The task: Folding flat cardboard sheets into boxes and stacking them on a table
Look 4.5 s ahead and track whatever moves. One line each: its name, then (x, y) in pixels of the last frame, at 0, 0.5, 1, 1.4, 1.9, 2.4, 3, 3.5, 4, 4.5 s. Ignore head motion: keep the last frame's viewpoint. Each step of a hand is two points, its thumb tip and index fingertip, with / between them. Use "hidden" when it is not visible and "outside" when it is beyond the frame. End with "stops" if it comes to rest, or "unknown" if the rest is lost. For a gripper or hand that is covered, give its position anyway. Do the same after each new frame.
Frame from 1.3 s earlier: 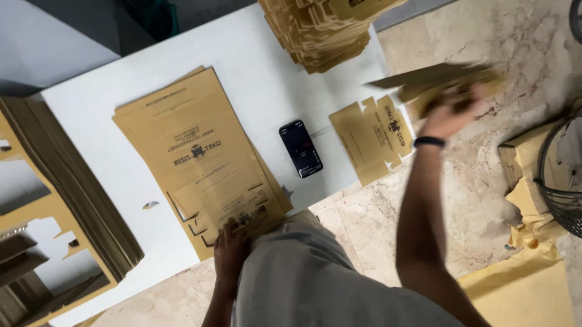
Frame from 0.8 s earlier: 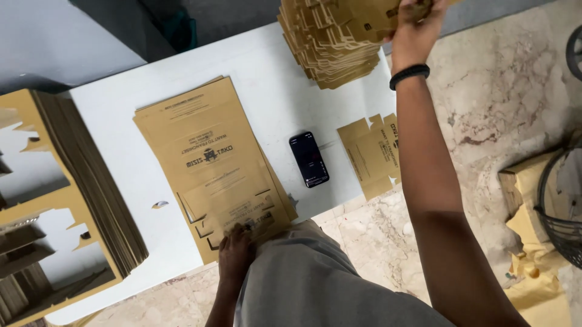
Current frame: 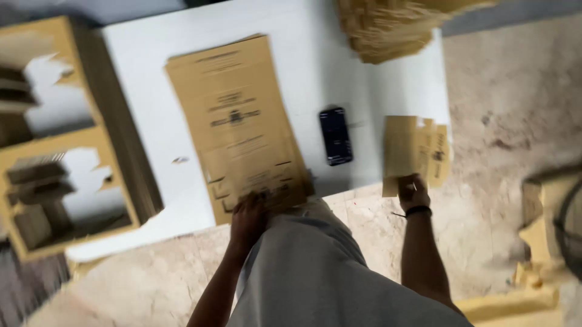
small printed cardboard cutout: (415, 153) (405, 215) outside hidden hidden hidden hidden hidden hidden hidden
cardboard offcut frame with two windows: (238, 129) (238, 129) (238, 129) (244, 119) (167, 138) (206, 182) (29, 146) stops
printed die-cut cardboard sheet: hidden hidden hidden hidden (261, 242) (199, 181) (210, 148) (177, 154) (178, 142) (176, 135)
right hand: (413, 171)/(411, 177) (436, 239)/(436, 228) (324, 280)/(315, 271) (329, 288)/(328, 277) (303, 219)/(305, 204) (296, 196)/(299, 184) (274, 171)/(283, 164) (267, 161)/(275, 162) (214, 172)/(232, 184) (215, 168)/(223, 181)

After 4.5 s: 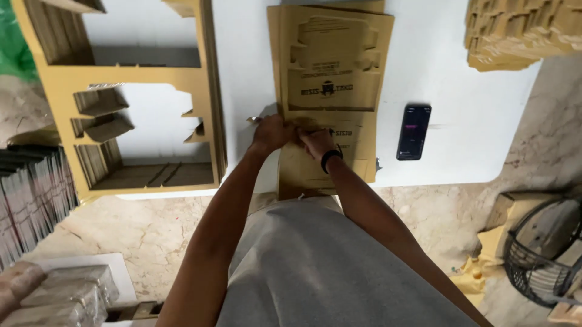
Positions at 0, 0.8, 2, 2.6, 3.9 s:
printed die-cut cardboard sheet: (327, 109) (360, 107) (340, 113) (361, 133) (352, 129)
left hand: (294, 125)/(282, 124) (295, 132)/(276, 140) (282, 161)/(275, 154) (303, 173)/(285, 161) (299, 162)/(290, 157)
right hand: (297, 135)/(304, 152) (297, 133)/(299, 146) (289, 152)/(301, 163) (307, 180)/(316, 179) (302, 172)/(304, 162)

